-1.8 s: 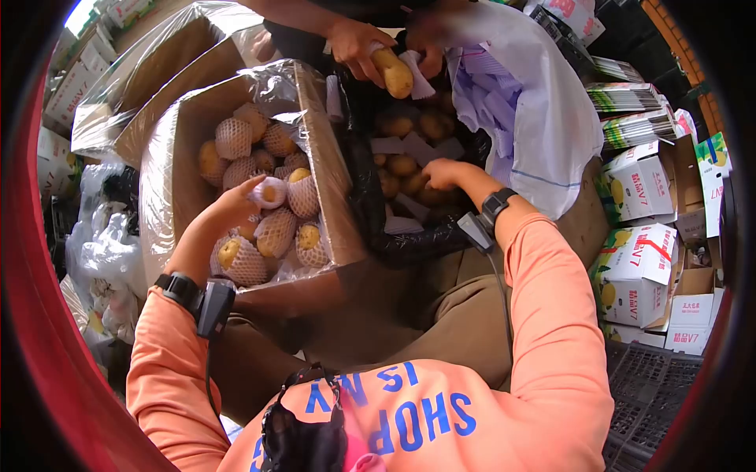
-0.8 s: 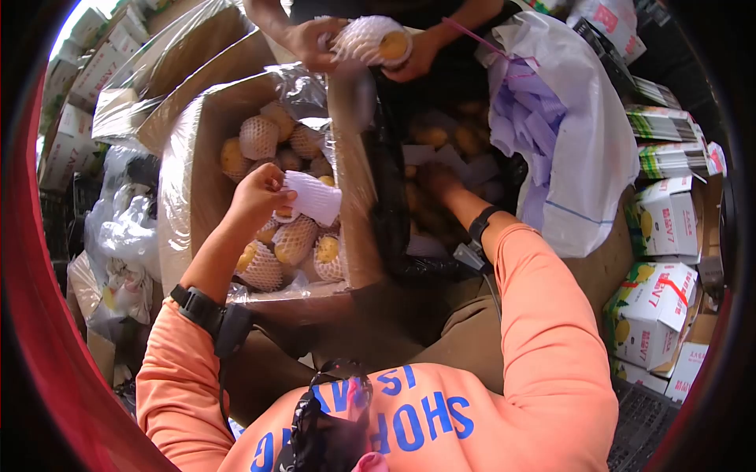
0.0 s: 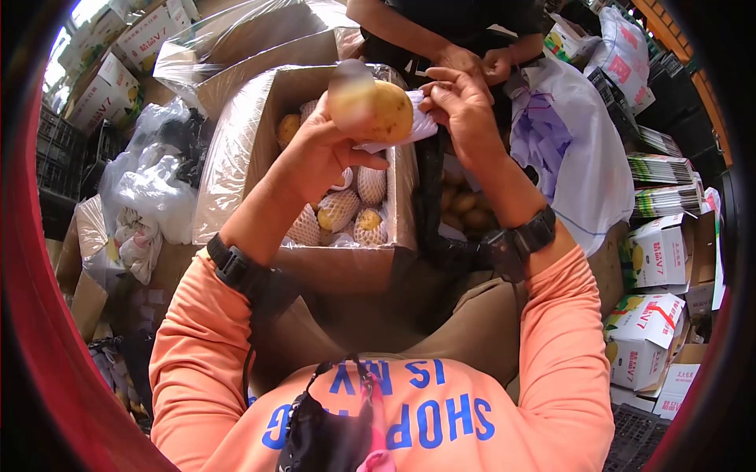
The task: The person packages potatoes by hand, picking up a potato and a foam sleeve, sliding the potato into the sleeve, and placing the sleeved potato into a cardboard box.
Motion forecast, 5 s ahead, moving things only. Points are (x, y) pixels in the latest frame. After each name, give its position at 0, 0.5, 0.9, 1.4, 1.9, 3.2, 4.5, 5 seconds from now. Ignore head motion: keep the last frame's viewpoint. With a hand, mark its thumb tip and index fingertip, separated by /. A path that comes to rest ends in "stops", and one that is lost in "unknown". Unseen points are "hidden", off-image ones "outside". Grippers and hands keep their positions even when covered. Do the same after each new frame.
white foam net sleeve: (408, 122) (329, 142) (304, 159) hidden hidden hidden hidden hidden
yellow potato: (376, 112) (319, 132) hidden hidden hidden hidden hidden hidden
white foam net sleeve: hidden hidden (476, 179) (461, 179) (370, 166) (380, 112) hidden hidden
white foam net sleeve: hidden hidden hidden hidden hidden hidden (468, 156) (426, 143)
left hand: (366, 112)/(377, 93) (327, 142)/(314, 110) (312, 148)/(306, 116) (411, 140)/(395, 117) (360, 160)/(345, 163) (370, 119)/(352, 71) (459, 157)/(456, 138) (416, 140)/(417, 133)
right hand: (433, 84)/(423, 76) (379, 129)/(374, 100) (469, 205)/(469, 200) (467, 189)/(461, 185) (427, 228)/(427, 225) (403, 126)/(405, 80) (478, 169)/(481, 161) (462, 193)/(462, 184)

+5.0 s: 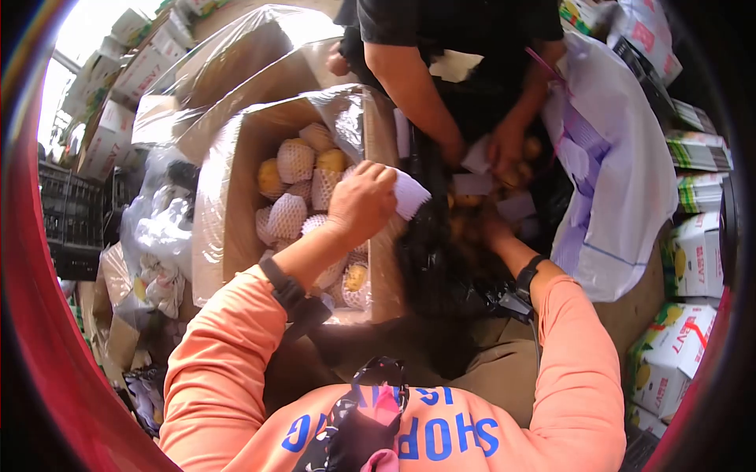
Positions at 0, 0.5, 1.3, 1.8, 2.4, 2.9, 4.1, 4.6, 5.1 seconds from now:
white foam net sleeve: (404, 192) (384, 188) (240, 153) hidden hidden hidden hidden hidden hidden
yellow potato: hidden (432, 201) (242, 150) hidden hidden hidden hidden hidden hidden
white foam net sleeve: hidden hidden hidden (464, 184) (457, 169) (460, 163) (335, 135) (322, 132) hidden
yellow potato: hidden hidden hidden hidden hidden (487, 196) (334, 131) (324, 135) hidden
left hand: (390, 191)/(390, 181) (414, 233)/(413, 154) (256, 168)/(230, 148) (371, 200)/(369, 166) (447, 166)/(447, 141) (485, 208)/(478, 155) (340, 132)/(328, 113) (325, 136)/(322, 122) (494, 189)/(482, 165)
right hand: (478, 217)/(479, 206) (480, 170)/(456, 168) (417, 164)/(416, 150) (466, 195)/(466, 181) (481, 205)/(478, 196) (487, 200)/(495, 188) (507, 195)/(505, 184) (519, 193)/(527, 178) (510, 186)/(505, 186)

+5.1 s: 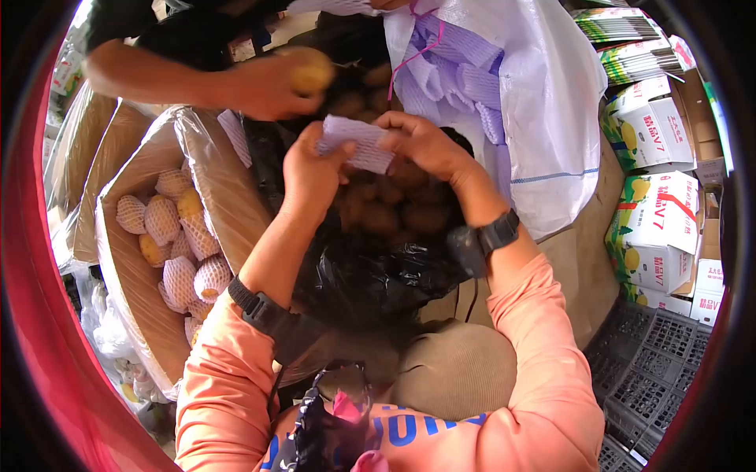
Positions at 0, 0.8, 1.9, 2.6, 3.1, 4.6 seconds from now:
white foam net sleeve: (357, 144) (329, 140) (164, 262) hidden hidden hidden
yellow potato: hidden (365, 171) (147, 259) hidden hidden hidden
left hand: (359, 155)/(336, 129) (300, 145)/(294, 127) (161, 265)/(144, 231) (348, 252)/(352, 226) (292, 316)/(293, 302) (345, 260)/(320, 198)
right hand: (377, 143)/(373, 144) (364, 168)/(367, 153) (320, 139)/(318, 115) (348, 174)/(347, 172) (390, 210)/(394, 187) (383, 229)/(379, 217)

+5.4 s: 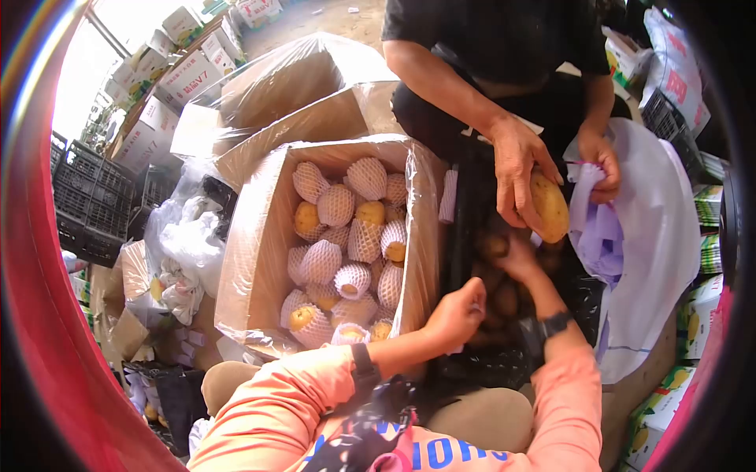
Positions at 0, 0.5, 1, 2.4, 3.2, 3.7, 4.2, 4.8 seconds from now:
white foam net sleeve: (387, 292) (280, 253) (458, 326) (430, 351) (338, 302) (384, 314) (378, 307) hidden
large yellow potato: (494, 247) (285, 183) hidden hidden hidden hidden hidden hidden
speckled yellow potato: hidden hidden hidden (335, 367) (322, 289) (381, 305) (379, 305) hidden
left hand: (479, 316)/(477, 302) (283, 189)/(299, 176) (471, 304)/(468, 281) (326, 378)/(345, 290) (337, 309)/(336, 254) (374, 310)/(394, 285) (362, 295)/(373, 270) (426, 310)/(436, 284)
right hand: (492, 259)/(498, 233) (530, 299)/(534, 275) (543, 300)/(550, 303) (501, 271)/(479, 254) (338, 378)/(341, 320) (497, 341)/(500, 313) (546, 335)/(542, 329) (611, 255)/(642, 241)

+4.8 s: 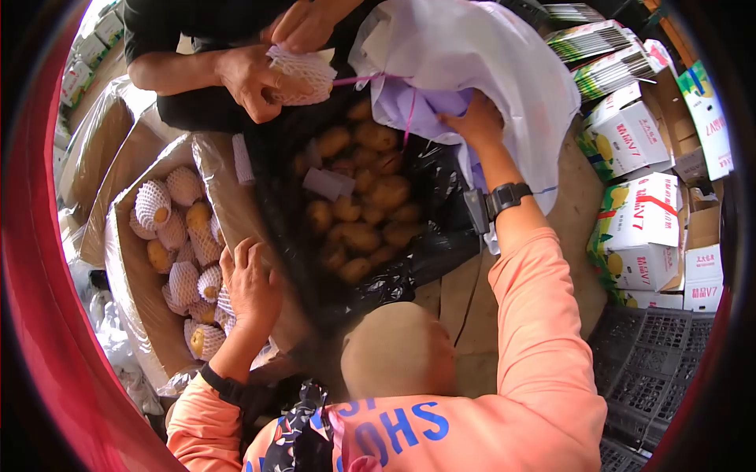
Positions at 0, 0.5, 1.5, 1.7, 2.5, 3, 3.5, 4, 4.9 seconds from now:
bunch of foam net sleeves: (446, 109) (438, 114) (338, 222) stops
white foam net sleeve: hidden hidden (274, 209) (282, 223) (214, 246) (135, 364) (152, 344) (258, 333) (253, 332)
oval yellow potato: hidden hidden hidden hidden (336, 237) (150, 352) (151, 352) (252, 323) (249, 326)
left hand: (270, 273)/(260, 245) (267, 272)/(263, 251) (280, 213)/(272, 204) (274, 211)/(259, 183) (207, 241)/(199, 231) (140, 362)/(133, 304) (136, 366)/(121, 303) (252, 336)/(257, 303) (221, 259)/(201, 242)
right hand: (444, 118)/(476, 88) (451, 118)/(456, 104) (277, 203)/(275, 177) (293, 217)/(292, 206) (349, 254)/(347, 225) (143, 353)/(151, 300) (159, 333)/(132, 284) (317, 205)/(317, 193) (288, 209)/(285, 209)

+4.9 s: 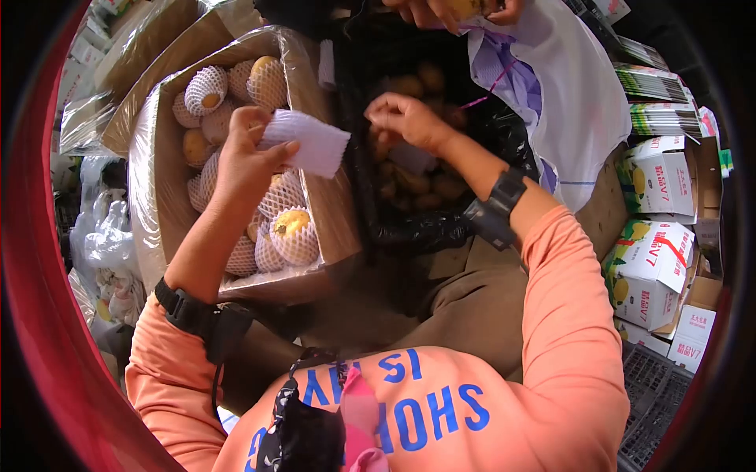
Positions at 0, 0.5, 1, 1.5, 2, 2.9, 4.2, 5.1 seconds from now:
white foam net sleeve: (305, 143) (263, 158) (257, 160) (247, 189) (256, 157) (316, 270) (243, 251) (244, 251)
round yellow potato: hidden hidden (373, 79) (331, 247) (299, 203) (255, 244) (239, 248) (241, 247)
clump of dry roots: hidden hidden (364, 184) (321, 317) (321, 304) hidden hidden hidden
potato in white foam net: hidden hidden hidden hidden hidden hidden (253, 191) (250, 158)
left hand: (297, 141)/(275, 120) (243, 173)/(235, 169) (232, 163)/(211, 141) (224, 184)/(216, 180) (294, 277)/(278, 165) (179, 290)/(236, 154) (216, 247)/(239, 224) (254, 152)/(234, 149)
right hand: (373, 119)/(368, 119) (389, 183)/(393, 171) (395, 86)/(363, 75) (340, 297)/(327, 207) (321, 202)/(304, 174) (305, 265)/(265, 190) (479, 111)/(467, 107) (438, 154)/(439, 144)

